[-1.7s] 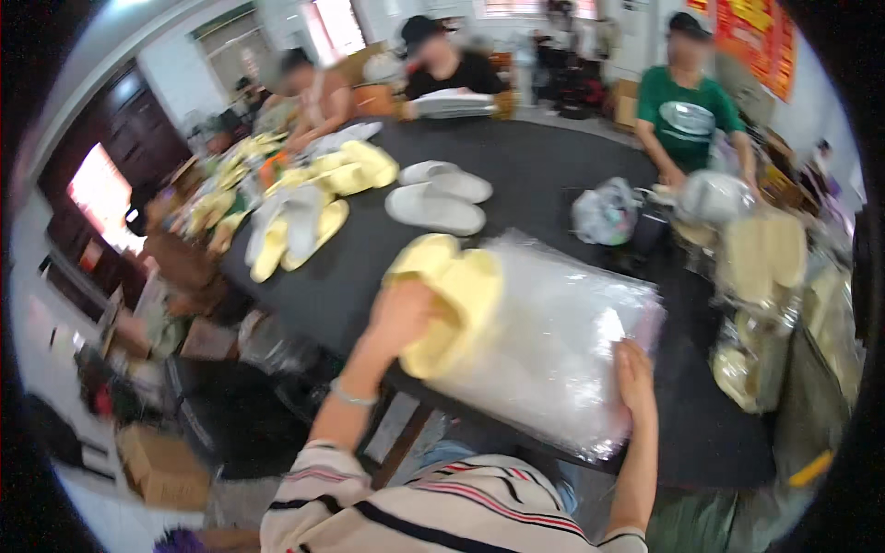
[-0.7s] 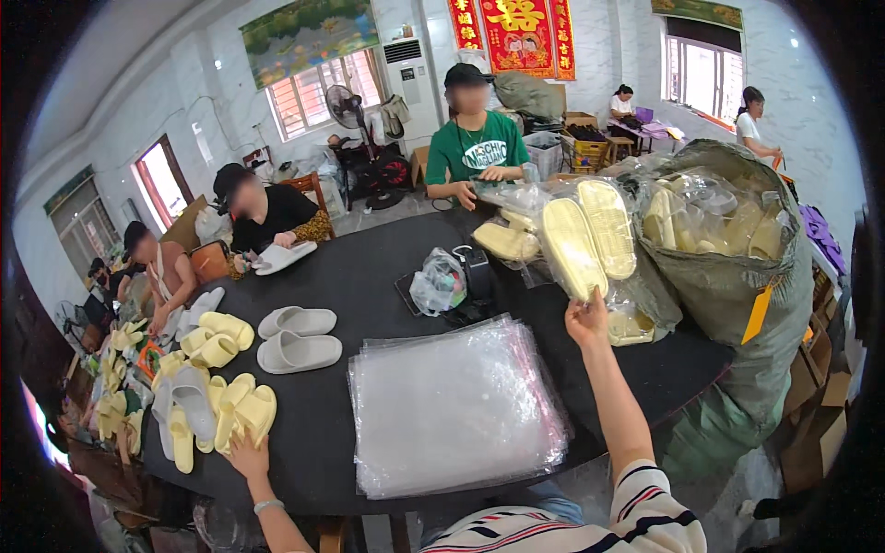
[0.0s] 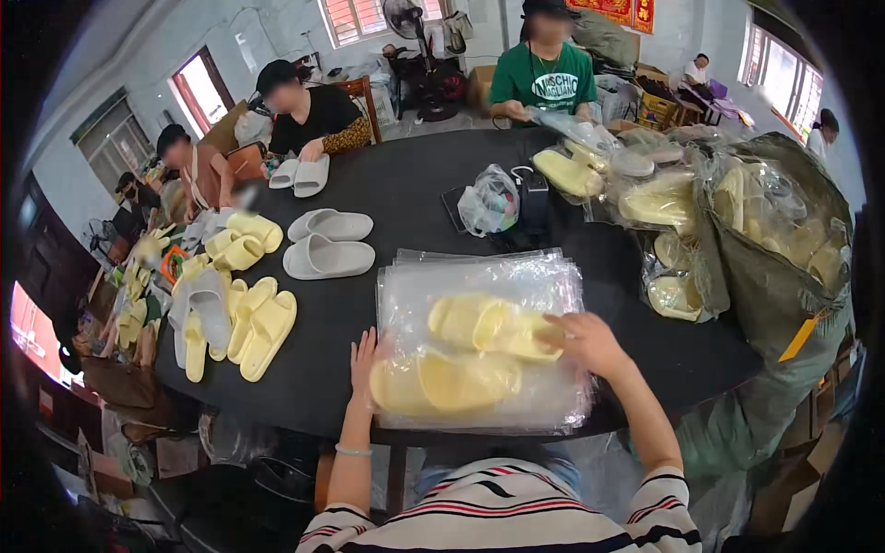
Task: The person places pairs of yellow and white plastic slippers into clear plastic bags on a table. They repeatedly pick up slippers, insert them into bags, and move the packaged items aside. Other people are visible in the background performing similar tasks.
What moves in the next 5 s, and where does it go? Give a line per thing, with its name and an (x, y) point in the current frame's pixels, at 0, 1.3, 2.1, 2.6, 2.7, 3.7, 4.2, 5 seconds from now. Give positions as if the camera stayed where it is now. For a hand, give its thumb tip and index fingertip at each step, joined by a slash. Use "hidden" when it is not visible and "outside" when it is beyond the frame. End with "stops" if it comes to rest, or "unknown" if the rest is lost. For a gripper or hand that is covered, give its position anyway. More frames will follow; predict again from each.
pair of yellow slippers: (470, 354) (471, 348) (464, 355) (506, 336) (528, 337) (505, 323) (516, 327) (517, 328)
left hand: (394, 362)/(383, 334) (384, 356)/(385, 341) (398, 306)/(399, 292) (395, 312)/(397, 291) (395, 312)/(397, 290) (447, 346)/(438, 316) (459, 344)/(447, 314) (525, 327)/(508, 302)
right hand: (564, 342)/(544, 332) (559, 299)/(540, 294) (455, 363)/(449, 330) (501, 336)/(516, 323) (524, 333)/(536, 319) (498, 312)/(510, 306) (556, 321)/(544, 312) (569, 307)/(564, 298)

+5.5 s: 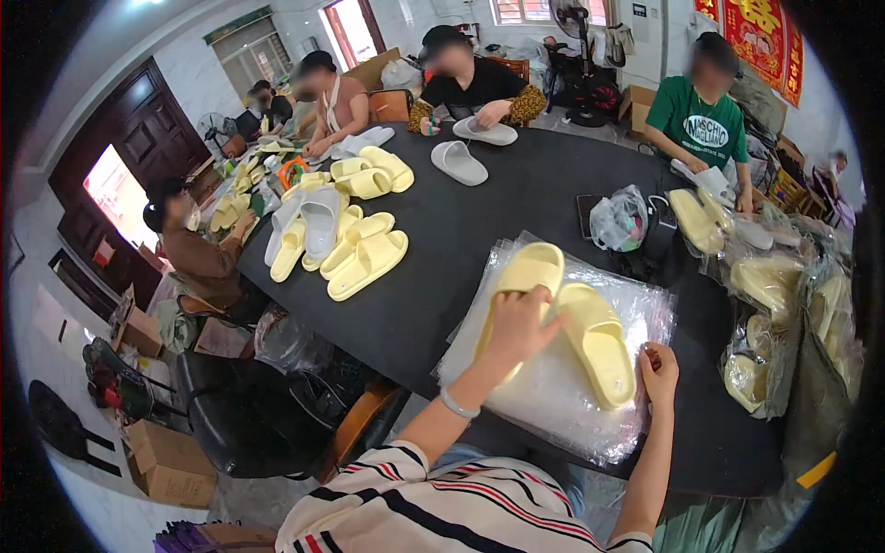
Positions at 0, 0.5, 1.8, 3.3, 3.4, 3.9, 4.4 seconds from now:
pair of yellow slippers: (556, 321) (357, 221) (371, 218) stops
pair of yellow slippers: (751, 366) (751, 366) (751, 366) (664, 303) (617, 288) (584, 299) (582, 302)
clear plastic bag: (751, 366) (751, 366) (751, 366) (675, 308) (615, 290) (586, 305) (593, 312)
left hand: (562, 316)/(543, 300) (356, 197)/(355, 179) (491, 327)/(484, 291) (513, 352)/(519, 328) (513, 351)/(518, 328) (511, 342)/(513, 331) (476, 300)/(477, 307)
right hand: (646, 354)/(648, 346) (645, 353)/(647, 346) (667, 349)/(682, 335) (751, 346)/(768, 310) (721, 324)/(730, 297) (633, 371)/(637, 355) (637, 378)/(639, 375)

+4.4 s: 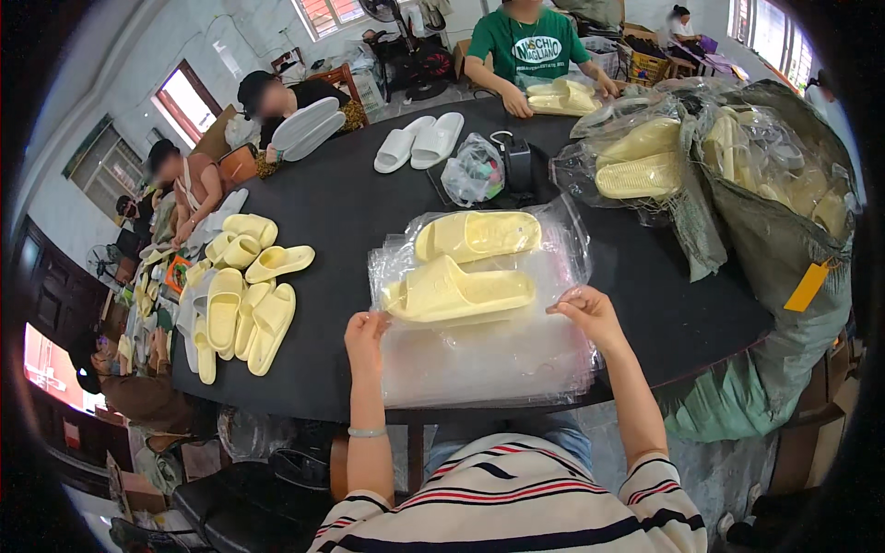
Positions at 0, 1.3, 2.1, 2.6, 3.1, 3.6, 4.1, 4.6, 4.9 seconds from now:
pair of yellow slippers: (466, 267) (464, 304) (462, 309) (485, 316) (658, 293) (559, 290) (583, 277) (545, 284) (514, 306)
clear plastic bag: (481, 271) (478, 306) (478, 312) (475, 314) (486, 314) (478, 315) (473, 315) (479, 310) (479, 310)
left hand: (372, 313)/(376, 320) (409, 260)/(409, 262) (397, 272)/(389, 260) (394, 282)/(396, 267) (398, 281)/(397, 264) (393, 290)/(392, 269) (405, 313)/(403, 290) (400, 322)/(392, 291) (432, 329)/(419, 298)
right hand: (559, 309)/(559, 305) (470, 312)/(471, 290) (460, 319)/(465, 292) (482, 317)/(491, 309) (679, 295)/(679, 289) (563, 283)/(560, 282) (589, 274)/(572, 272) (560, 277)/(554, 266) (504, 296)/(515, 297)

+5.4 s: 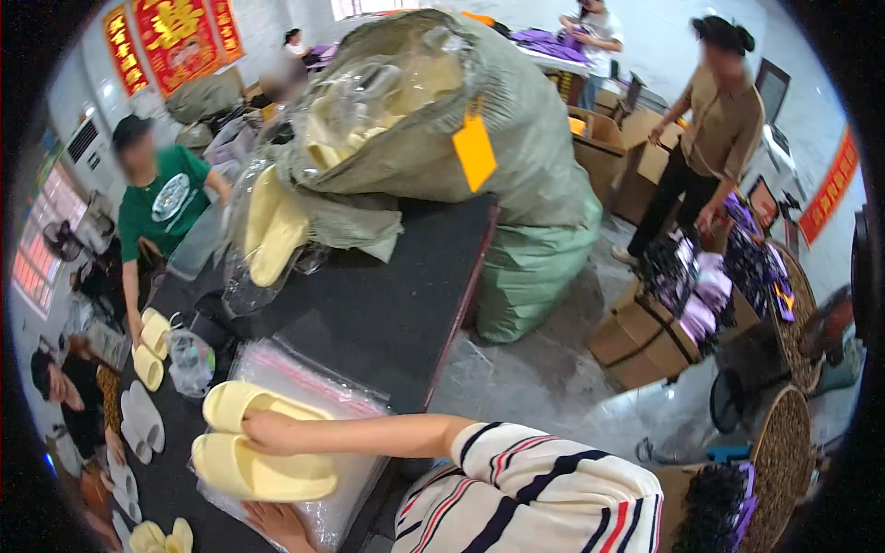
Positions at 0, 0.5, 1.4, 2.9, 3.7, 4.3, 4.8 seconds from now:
pair of yellow slippers: (263, 442) (269, 443) (269, 452) outside outside stops
pair of yellow slippers: (274, 225) (274, 225) (274, 225) (274, 225) (274, 225) (270, 229) (287, 262)
clear plastic bag: (268, 238) (268, 238) (268, 238) (268, 238) (268, 238) (260, 243) (292, 284)
left hand: (277, 500)/(253, 493) (258, 503)/(237, 498) (269, 453)/(248, 445) outside (286, 506)/(256, 500) (286, 505)/(257, 501) unknown
right hand: (251, 444)/(254, 436) (272, 407)/(270, 396) (290, 428)/(279, 420) (309, 401)/(302, 403) (315, 425)/(291, 411) (276, 252)/(285, 233) (313, 284)/(311, 227)

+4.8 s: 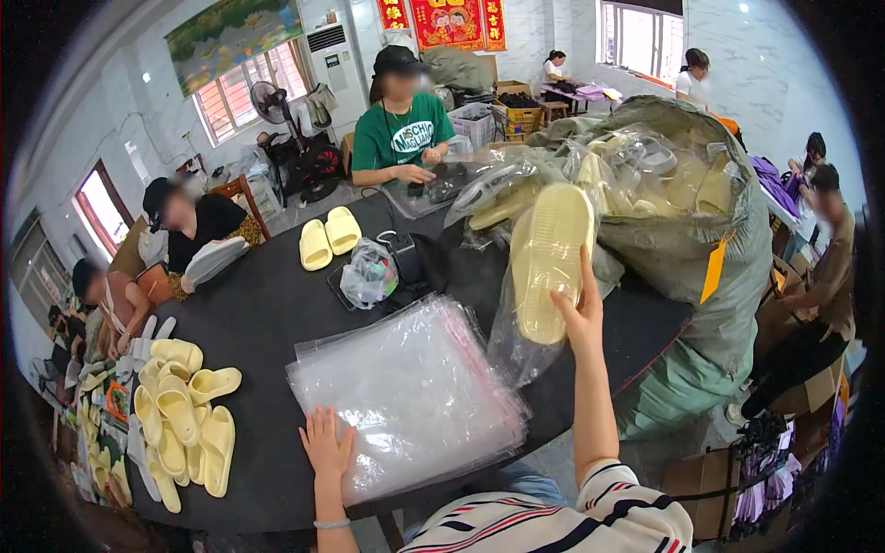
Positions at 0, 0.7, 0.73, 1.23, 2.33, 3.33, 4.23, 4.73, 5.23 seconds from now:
pair of yellow slippers: (550, 263) (405, 404) (405, 406) (397, 400) (385, 406) (371, 369) (384, 374) (399, 386) (400, 384)
clear plastic bag: (542, 281) (412, 403) (413, 405) (403, 401) stops
right hand: (554, 291)/(577, 248) (486, 415)/(474, 395) (487, 405)/(479, 381) (481, 401)/(494, 394) (380, 415)/(373, 394) (396, 363)/(406, 354) (379, 371)/(395, 369) (452, 346)/(447, 344) (462, 348)/(458, 346)

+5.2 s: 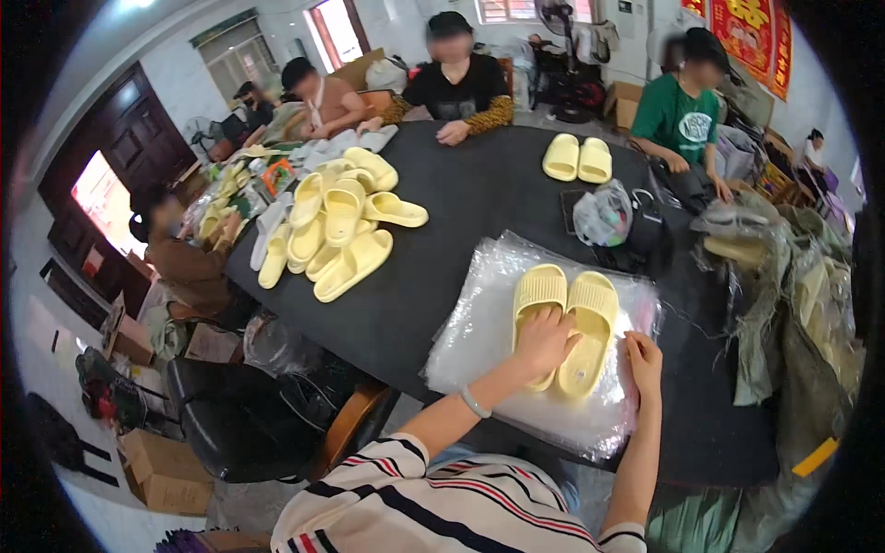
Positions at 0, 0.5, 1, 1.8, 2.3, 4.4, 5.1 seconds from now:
pair of yellow slippers: (564, 328) (380, 268) (375, 261) (344, 235) stops
black slippers in a clear bag: hidden hidden hidden hidden hidden (686, 360) (625, 369)
left hand: (574, 336)/(569, 310) (394, 275)/(390, 264) (405, 294)/(389, 277) (373, 259)/(358, 246) (388, 258)/(370, 240) (482, 315)/(467, 280) (481, 315)/(467, 279)
right hand: (628, 340)/(626, 336) (626, 340)/(624, 336) (633, 343)/(631, 340) (642, 343)/(638, 339) (636, 339)/(632, 340) (794, 324)/(783, 274) (702, 356)/(713, 345)

